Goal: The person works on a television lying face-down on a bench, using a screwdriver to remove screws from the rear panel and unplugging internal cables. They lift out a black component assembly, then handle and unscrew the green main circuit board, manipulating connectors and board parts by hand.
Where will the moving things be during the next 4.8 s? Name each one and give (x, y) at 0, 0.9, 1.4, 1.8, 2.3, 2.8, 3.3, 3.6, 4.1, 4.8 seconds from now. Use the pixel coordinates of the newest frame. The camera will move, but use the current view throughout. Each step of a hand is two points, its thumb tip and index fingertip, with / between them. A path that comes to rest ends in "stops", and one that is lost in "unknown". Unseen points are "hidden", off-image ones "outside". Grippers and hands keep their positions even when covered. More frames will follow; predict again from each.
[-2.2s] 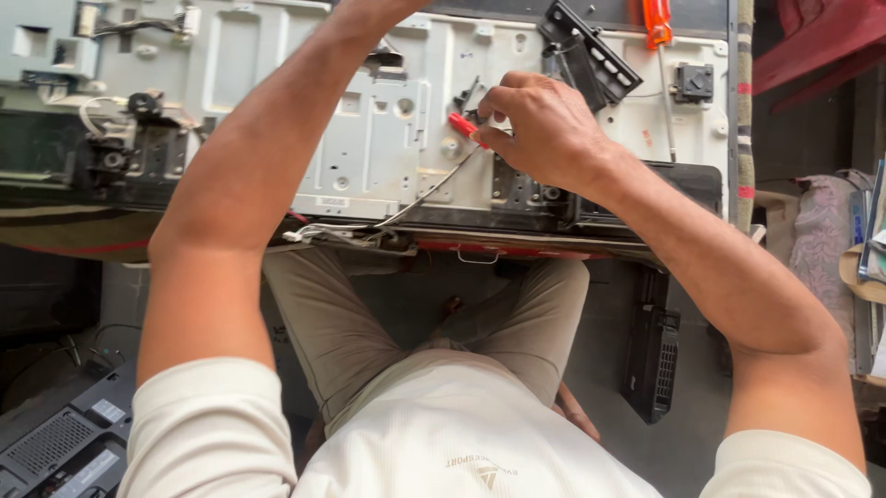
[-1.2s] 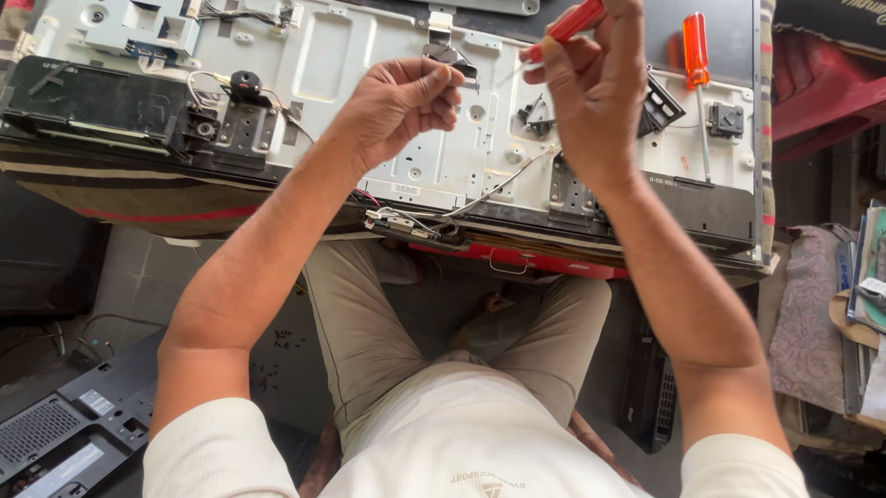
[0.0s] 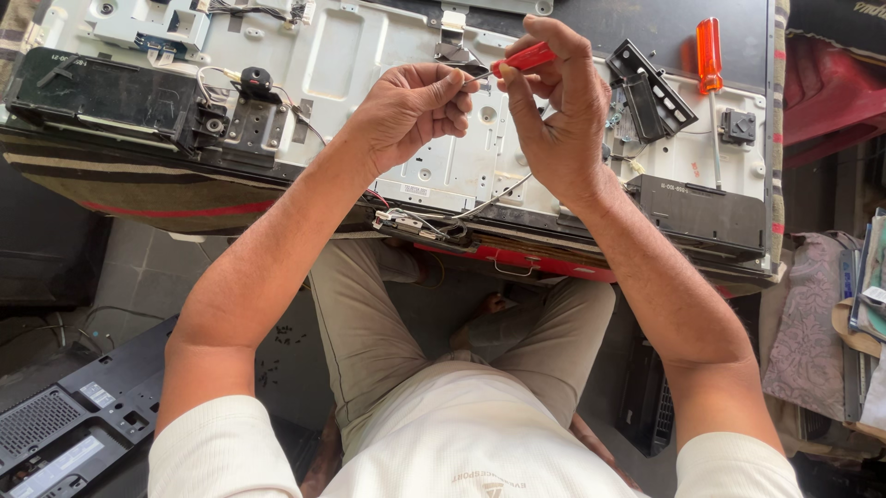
small red-handled screwdriver: (523, 59) (534, 86) (475, 129) (460, 128) (452, 134) (416, 151) (423, 139) (446, 141) (434, 168) (429, 167)
left hand: (452, 73)/(469, 87) (433, 108)/(450, 96) (430, 114)/(440, 80) (414, 118)/(427, 78) (408, 124)/(424, 96) (389, 169)/(393, 167) (380, 180)/(391, 175) (383, 184)/(400, 180) stops
right hand: (506, 74)/(531, 25) (530, 95)/(525, 58) (433, 137)/(434, 126) (426, 135)/(427, 124) (426, 154)/(427, 145) (411, 183)/(411, 175) (418, 165)/(406, 159) (438, 147)/(435, 101) (425, 171)/(435, 151) (420, 172)/(429, 153)

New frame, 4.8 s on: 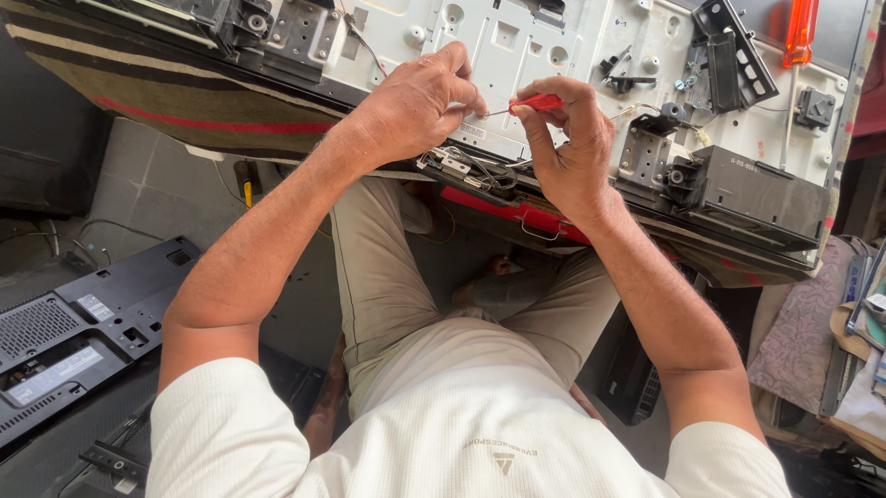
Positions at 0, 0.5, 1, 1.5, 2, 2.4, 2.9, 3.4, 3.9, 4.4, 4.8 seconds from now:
small red-handled screwdriver: (533, 104) (538, 105) (540, 108) (544, 108) (545, 103) (531, 70) (523, 67) (512, 81) (510, 83) (507, 89) (506, 93)
left hand: (467, 112)/(480, 115) (468, 107)/(484, 111) (469, 103)/(490, 108) (473, 103)/(490, 108) (475, 103)/(492, 103) (478, 106)/(490, 103) (479, 104)/(492, 101) (467, 81)/(487, 86) (460, 84)/(484, 89) (472, 111)/(484, 108) (471, 111)/(482, 108)
right hand: (520, 107)/(539, 87) (526, 106)/(542, 89) (525, 110)/(544, 93) (527, 108)/(545, 94) (529, 103)/(545, 88) (513, 76)/(535, 57) (495, 76)/(521, 66) (503, 74)/(548, 73) (503, 88)/(521, 66) (506, 86)/(553, 87) (503, 89)/(530, 79)

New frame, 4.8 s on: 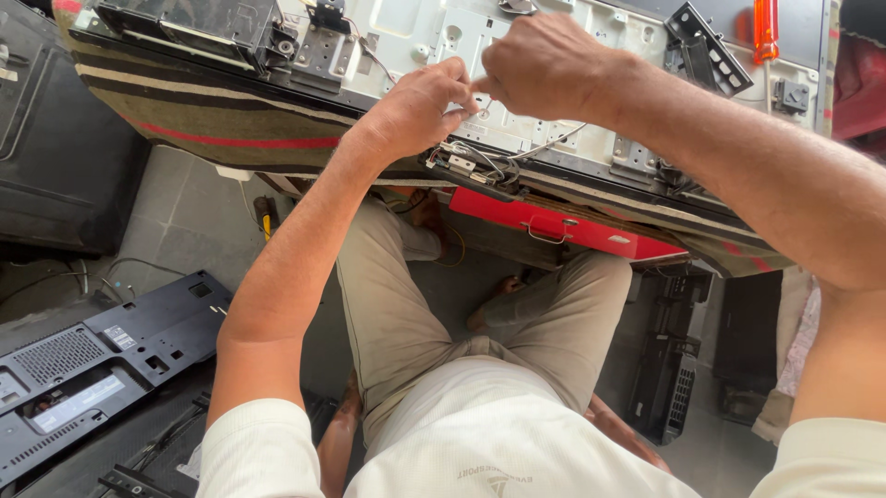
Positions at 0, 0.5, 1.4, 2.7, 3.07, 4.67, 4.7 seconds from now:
small red-handled screwdriver: (493, 95) (491, 95) (499, 84) (469, 95) (479, 93) hidden hidden
left hand: (463, 115)/(473, 112) (460, 117)/(464, 117) (449, 125)/(456, 122) (416, 84)/(461, 55) (413, 91)/(458, 60) (480, 102)/(479, 88) (479, 102)/(479, 87)

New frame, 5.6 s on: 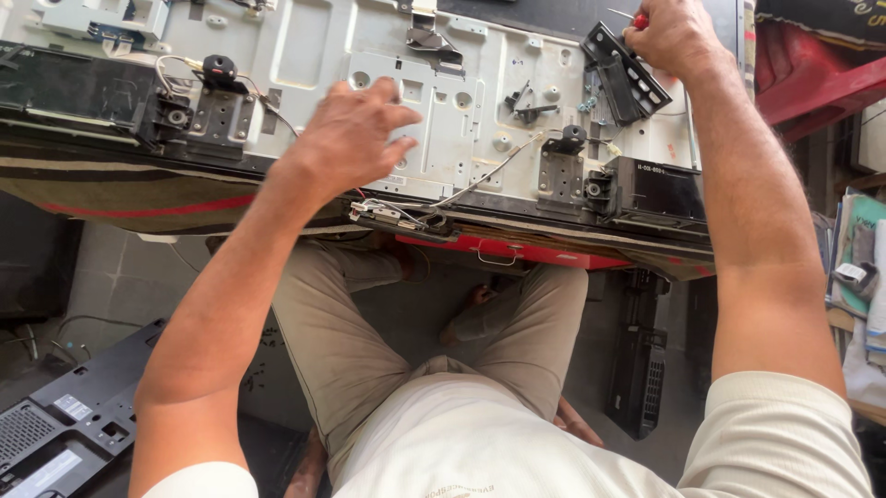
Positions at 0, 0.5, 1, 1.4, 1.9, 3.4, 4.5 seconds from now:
small red-handled screwdriver: (637, 19) (511, 62) (477, 92) (483, 97) (487, 87) (492, 95) (507, 76)
left hand: (413, 144)/(414, 121) (440, 141)/(440, 110) stops
right hand: (623, 28)/(633, 29) (489, 67)/(499, 60) (466, 101)/(473, 94) (470, 101)/(468, 95) (490, 98)/(472, 94) (493, 101)/(480, 82) (491, 87)/(489, 79)

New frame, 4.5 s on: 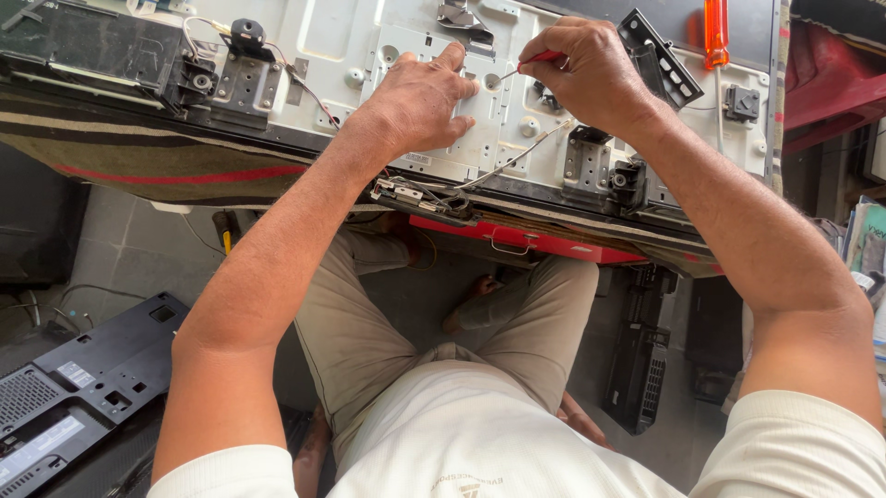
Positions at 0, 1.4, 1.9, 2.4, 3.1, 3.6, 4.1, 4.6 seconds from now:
small red-handled screwdriver: (541, 58) (514, 64) (506, 52) (508, 56) (505, 64) (502, 59) (506, 56) (503, 65)
right hand: (524, 68)/(523, 60) (503, 72)/(513, 66) (493, 60)/(512, 49) (491, 59)/(521, 55) (503, 59)/(531, 62) (498, 59)/(530, 61) stops

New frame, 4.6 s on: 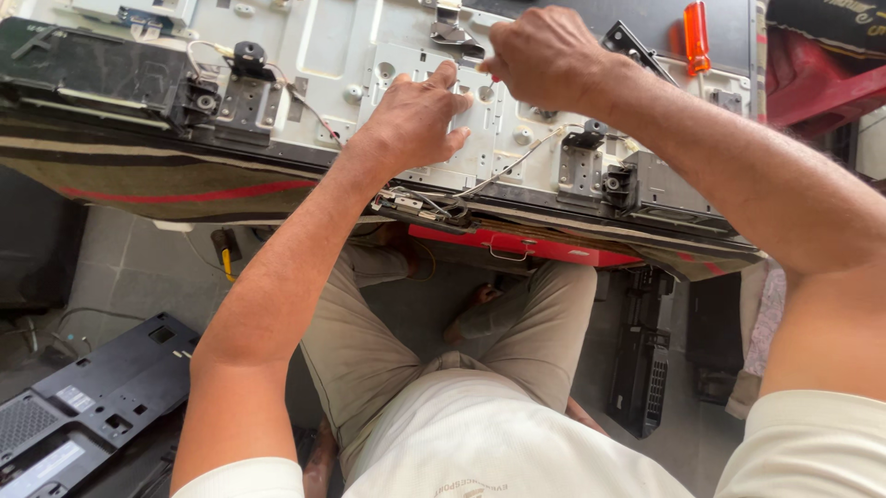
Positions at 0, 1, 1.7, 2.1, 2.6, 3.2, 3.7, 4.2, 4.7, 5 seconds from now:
small red-handled screwdriver: (496, 76) (497, 74) (497, 67) (498, 56) (594, 48) (570, 66) (566, 73) (570, 74) (573, 69) (580, 67)
left hand: (461, 133)/(463, 105) (462, 132)/(465, 101) (459, 132)/(462, 101) (459, 135)/(462, 105) (461, 128)/(459, 96) (366, 131)/(363, 102) (363, 116)/(360, 92) (361, 102)/(362, 86) (372, 108)/(368, 89) (369, 100)/(371, 83)
right hand: (486, 70)/(516, 67) (498, 72)/(524, 73) (492, 73)/(499, 59) (480, 75)/(495, 65) (597, 31)/(614, 25) (558, 77)/(559, 71) (554, 84)/(553, 77) (554, 85)/(558, 79) (554, 82)/(562, 77) (561, 84)/(568, 79)

